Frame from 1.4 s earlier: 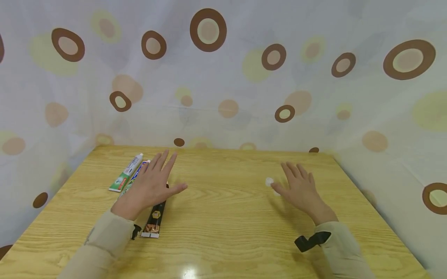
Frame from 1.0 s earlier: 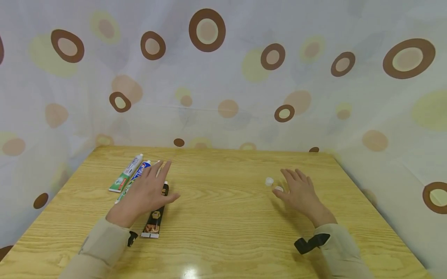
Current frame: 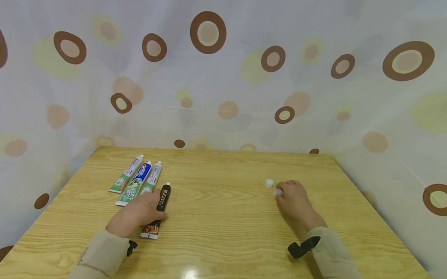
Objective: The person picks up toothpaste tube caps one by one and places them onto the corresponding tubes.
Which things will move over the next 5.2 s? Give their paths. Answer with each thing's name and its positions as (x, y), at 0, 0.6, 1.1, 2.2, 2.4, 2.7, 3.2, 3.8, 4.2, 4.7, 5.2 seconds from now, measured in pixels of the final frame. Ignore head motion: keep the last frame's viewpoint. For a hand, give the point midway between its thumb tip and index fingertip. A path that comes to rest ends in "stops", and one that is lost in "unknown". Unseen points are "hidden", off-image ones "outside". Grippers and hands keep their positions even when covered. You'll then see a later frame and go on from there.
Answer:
black toothpaste tube: (158, 211) (166, 202) (177, 190) (193, 178) (196, 177) (202, 178) (213, 179) (217, 181) stops
small white tube cap: (278, 191) (276, 186) (268, 185) (261, 181) (257, 180) (249, 179) (245, 177) stops
left hand: (171, 203) (175, 199) (187, 188) (206, 177) (208, 177) (213, 179) (222, 183) stops
right hand: (279, 190) (278, 184) (269, 183) (260, 177) (257, 175) (251, 175) (248, 174) (246, 176) (247, 176) (248, 175) (249, 173)

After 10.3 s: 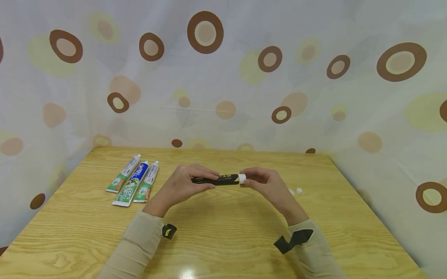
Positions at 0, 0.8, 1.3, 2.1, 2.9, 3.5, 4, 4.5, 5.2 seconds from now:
black toothpaste tube: (216, 180) (216, 180) (216, 180) (218, 182) (222, 175) (222, 170) (223, 169) (221, 172) (219, 175)
small white tube cap: (242, 179) (243, 178) (242, 179) (243, 181) (248, 174) (245, 170) (245, 169) (241, 173) (241, 175)
left hand: (222, 182) (222, 182) (223, 182) (225, 185) (219, 179) (217, 171) (218, 169) (217, 172) (214, 171)

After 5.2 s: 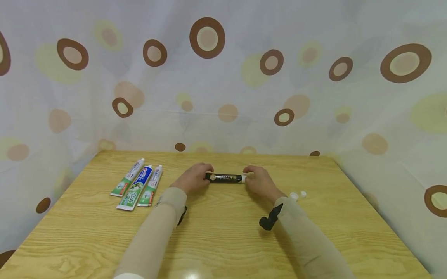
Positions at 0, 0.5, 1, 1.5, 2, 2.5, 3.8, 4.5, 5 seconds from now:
white and green toothpaste tube: (151, 186) (151, 186) (151, 186) (151, 186) (151, 186) (153, 179) (158, 182) (166, 175) (168, 172)
small white tube cap: hidden (269, 186) (269, 186) (269, 186) (270, 186) (270, 186) (272, 183) (276, 179) (270, 177)
left hand: (217, 175) (212, 169) (202, 165) (183, 167) (166, 174) (163, 182) (170, 176) (181, 170) (182, 169)
right hand: (248, 173) (265, 168) (273, 171) (270, 180) (271, 182) (271, 184) (273, 181) (276, 176) (271, 174)

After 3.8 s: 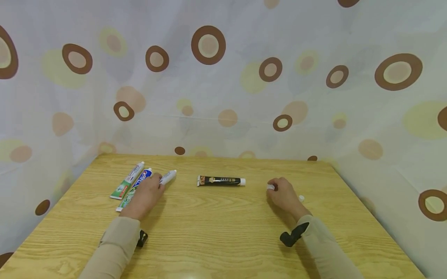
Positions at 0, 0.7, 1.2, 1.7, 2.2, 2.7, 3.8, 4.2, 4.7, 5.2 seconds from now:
white and green toothpaste tube: (161, 183) (169, 177) (171, 173) (174, 172) (184, 173) (199, 181) (216, 192) stops
small white tube cap: (270, 187) (274, 182) (269, 180) (263, 178) (259, 177) (250, 178) (237, 190) stops
left hand: (170, 179) (181, 173) (182, 172) (186, 171) (194, 174) (205, 182) (216, 191) stops
right hand: (272, 184) (274, 180) (269, 177) (265, 175) (262, 173) (253, 175) (241, 185) stops

